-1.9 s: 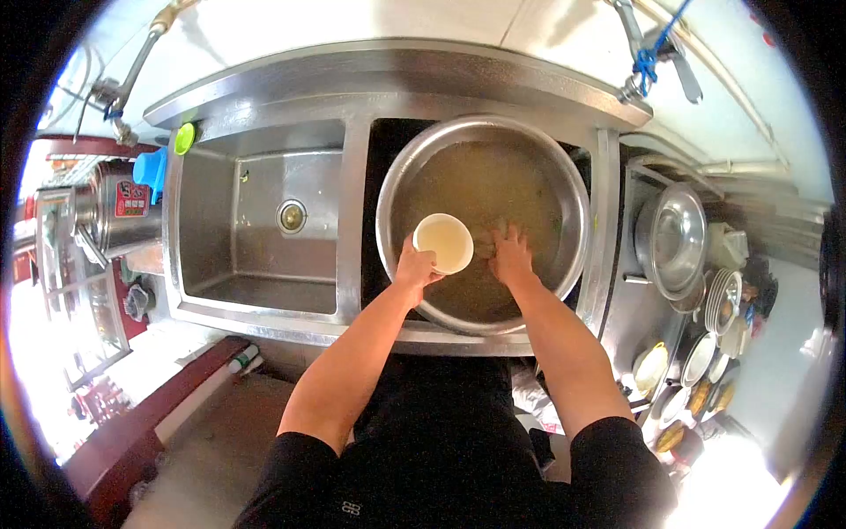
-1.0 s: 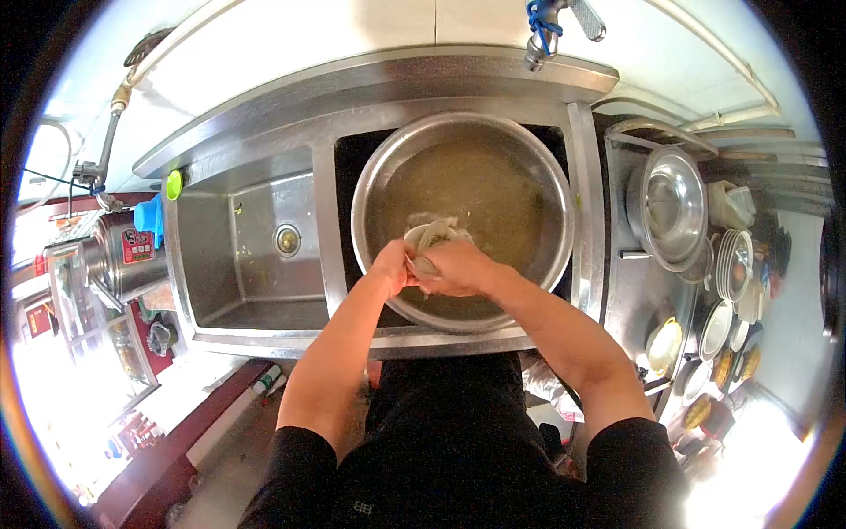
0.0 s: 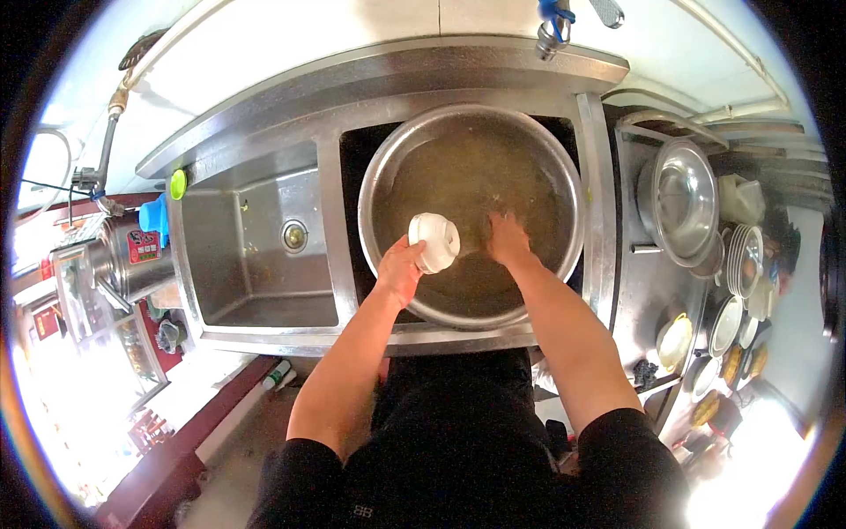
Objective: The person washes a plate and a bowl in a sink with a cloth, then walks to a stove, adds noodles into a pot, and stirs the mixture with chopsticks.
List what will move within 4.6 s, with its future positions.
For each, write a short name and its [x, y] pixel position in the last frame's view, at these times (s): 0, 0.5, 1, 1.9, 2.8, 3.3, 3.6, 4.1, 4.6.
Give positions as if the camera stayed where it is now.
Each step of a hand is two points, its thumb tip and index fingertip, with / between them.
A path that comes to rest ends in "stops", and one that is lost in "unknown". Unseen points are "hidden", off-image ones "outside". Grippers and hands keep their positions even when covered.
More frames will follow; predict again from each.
small white bowl: [434, 243] [425, 233] [440, 217] [427, 231] [446, 223] [445, 225] [440, 236] [442, 240] [448, 231]
beige dishcloth: [490, 231] [435, 224] [461, 242] [465, 236] [461, 263] [468, 251] [479, 245] [483, 224] [451, 244]
left hand: [425, 242]/[429, 231] [447, 251]/[449, 232] [441, 230]/[441, 214] [419, 232]/[424, 223] [447, 261]/[453, 244] [440, 243]/[438, 226] [431, 250]/[427, 229] [434, 252]/[425, 236] [436, 239]/[433, 225]
right hand: [493, 238]/[497, 210] [435, 236]/[440, 210] [455, 244]/[469, 218] [470, 253]/[472, 229] [471, 228]/[449, 233] [471, 237]/[479, 227] [466, 241]/[479, 229] [472, 234]/[480, 216] [439, 249]/[442, 250]

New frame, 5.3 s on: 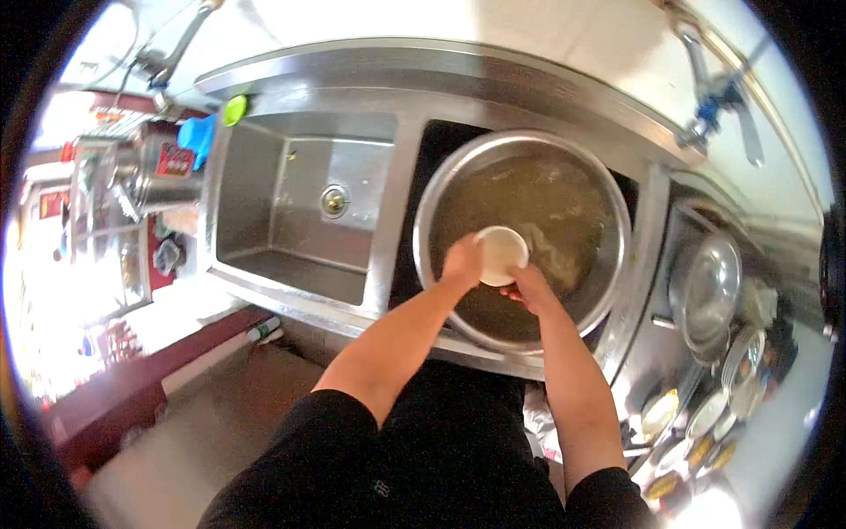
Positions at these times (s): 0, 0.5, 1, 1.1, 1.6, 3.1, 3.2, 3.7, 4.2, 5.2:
small white bowl: [500, 255] [501, 260] [510, 280] [512, 267] [517, 241] [630, 399] [630, 397] [659, 412] stops
beige dishcloth: [549, 255] [549, 255] [549, 255] [549, 255] [549, 255] [549, 255] [549, 255] [549, 255] [549, 255] [503, 269]
left hand: [482, 242]/[478, 239] [487, 255]/[484, 247] [490, 265]/[489, 256] [491, 262]/[492, 255] [507, 249]/[511, 247] [491, 330]/[498, 307] [490, 336]/[498, 313] [496, 346]/[498, 326] [520, 313]/[522, 284] [505, 268]/[506, 244]
right hand: [507, 264]/[504, 267] [509, 278]/[500, 278] [492, 252]/[488, 246] [505, 256]/[499, 251] [532, 256]/[536, 240] [623, 416]/[620, 409] [623, 417]/[620, 411] [652, 432]/[649, 428] [607, 409]/[614, 399] [491, 297]/[504, 281]

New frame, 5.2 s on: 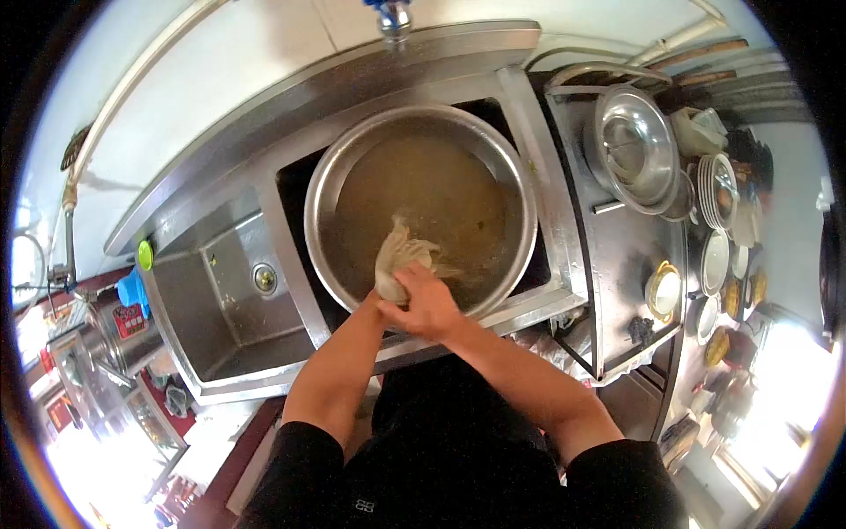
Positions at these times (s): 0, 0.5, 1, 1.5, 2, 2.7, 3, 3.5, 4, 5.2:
beige dishcloth: [400, 259] [403, 239] [415, 247] [396, 241] hidden hidden hidden hidden hidden hidden
left hand: [418, 252]/[409, 230] [387, 232]/[405, 228] [418, 258]/[416, 249] [392, 253]/[380, 234] [517, 407]/[538, 387] [570, 460]/[570, 453] [576, 481]/[577, 473] [579, 522]/[577, 520] [557, 512]/[560, 502] [567, 475]/[559, 476]
right hand: [385, 295]/[394, 272] [404, 261]/[404, 249] [429, 294]/[433, 279] [557, 395]/[567, 374] [486, 487]/[491, 481] [465, 523]/[462, 527] [472, 527]/[465, 524] outside outside outside

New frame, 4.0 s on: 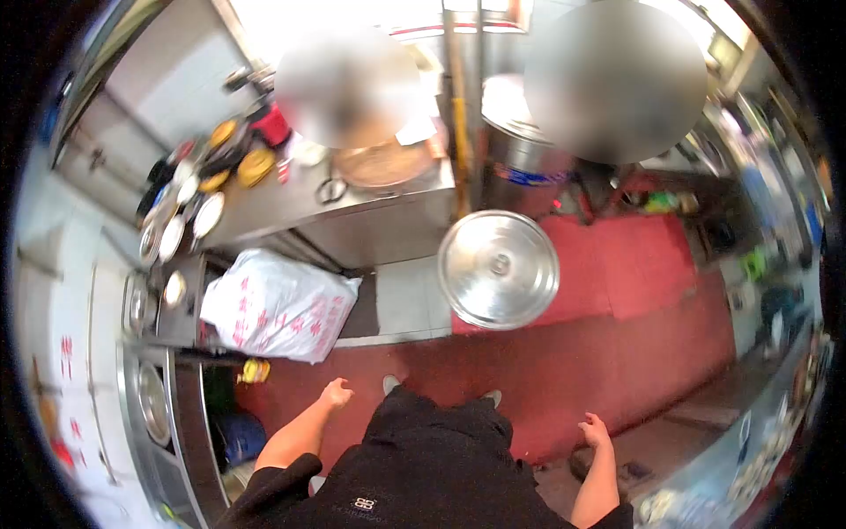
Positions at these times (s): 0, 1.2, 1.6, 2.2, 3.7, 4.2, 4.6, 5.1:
left hand: [353, 394]/[346, 384] [312, 367]/[315, 377] [421, 347]/[425, 352] [531, 335]/[525, 339] [715, 243]/[711, 247] [716, 214]/[715, 217] [722, 203]/[720, 205] [735, 218]/[733, 220]
right hand: [580, 425]/[589, 410] [522, 391]/[539, 346] [565, 452]/[567, 452] [607, 455]/[597, 465] [777, 298]/[774, 298] [758, 295]/[757, 298] [780, 243]/[780, 247] [782, 229]/[781, 230]

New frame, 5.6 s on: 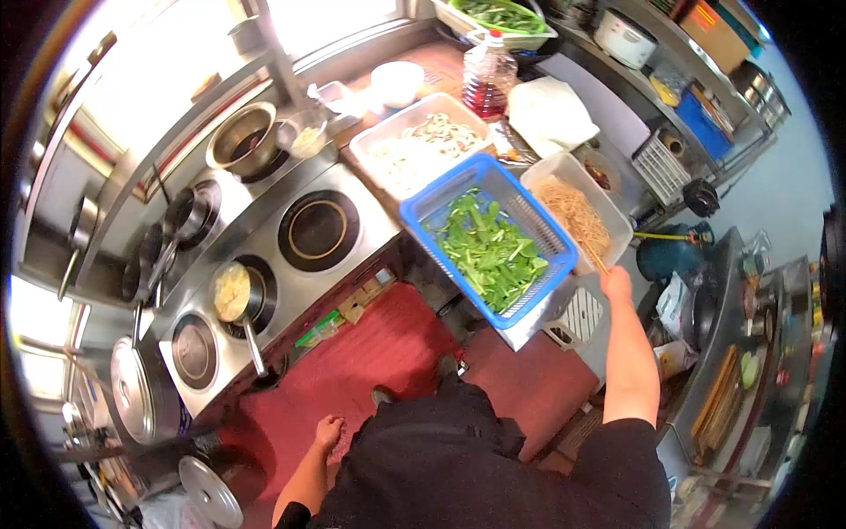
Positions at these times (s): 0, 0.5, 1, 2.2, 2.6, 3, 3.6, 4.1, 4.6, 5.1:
pair of wooden chopsticks: [595, 258] [553, 308] [255, 377] [220, 246] [236, 285] [223, 284] [234, 278] [234, 272] [212, 264] [226, 291]
left hand: [342, 411]/[345, 410] [314, 382]/[322, 374] [247, 359]/[259, 346] [296, 433]/[302, 433] [282, 430]/[287, 428] [290, 441]/[296, 441] [282, 435]/[287, 433] [279, 429]/[284, 427] stops
right hand: [608, 276]/[610, 278] [551, 323]/[547, 317] [261, 379]/[255, 366] [210, 247]/[211, 248] [228, 275]/[231, 277] [218, 281]/[219, 282] [228, 271]/[227, 273] [228, 264]/[229, 267] [211, 262]/[212, 263] [221, 275]/[222, 280]

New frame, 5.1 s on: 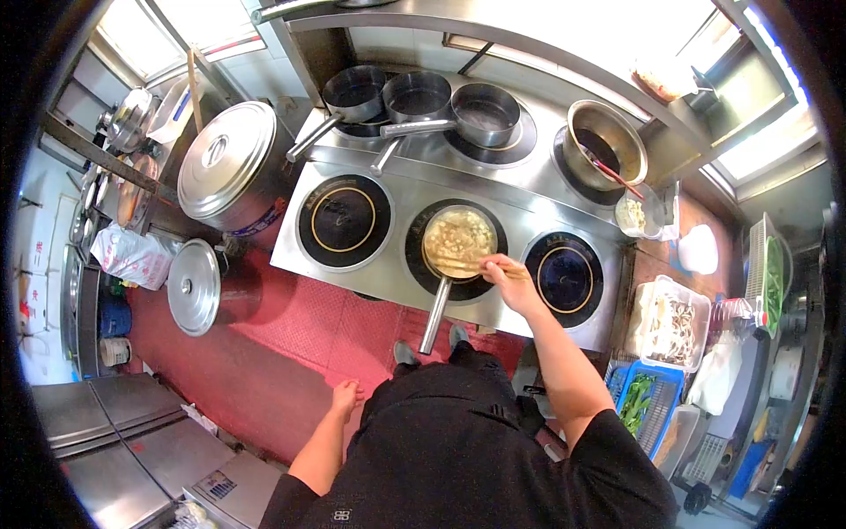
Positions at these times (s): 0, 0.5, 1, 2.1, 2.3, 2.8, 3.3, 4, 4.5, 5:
pair of wooden chopsticks: [473, 268] [494, 238] [484, 273] [500, 269] [468, 249] [471, 271] [479, 242] [476, 262] [487, 264] [496, 270]
right hand: [494, 261]/[487, 262] [500, 243]/[498, 240] [498, 269]/[493, 268] [502, 267]/[497, 266] [482, 253]/[478, 249] [490, 266]/[484, 267] [481, 241]/[476, 239] [486, 260]/[479, 258] [500, 261]/[494, 259] [505, 271]/[499, 269]

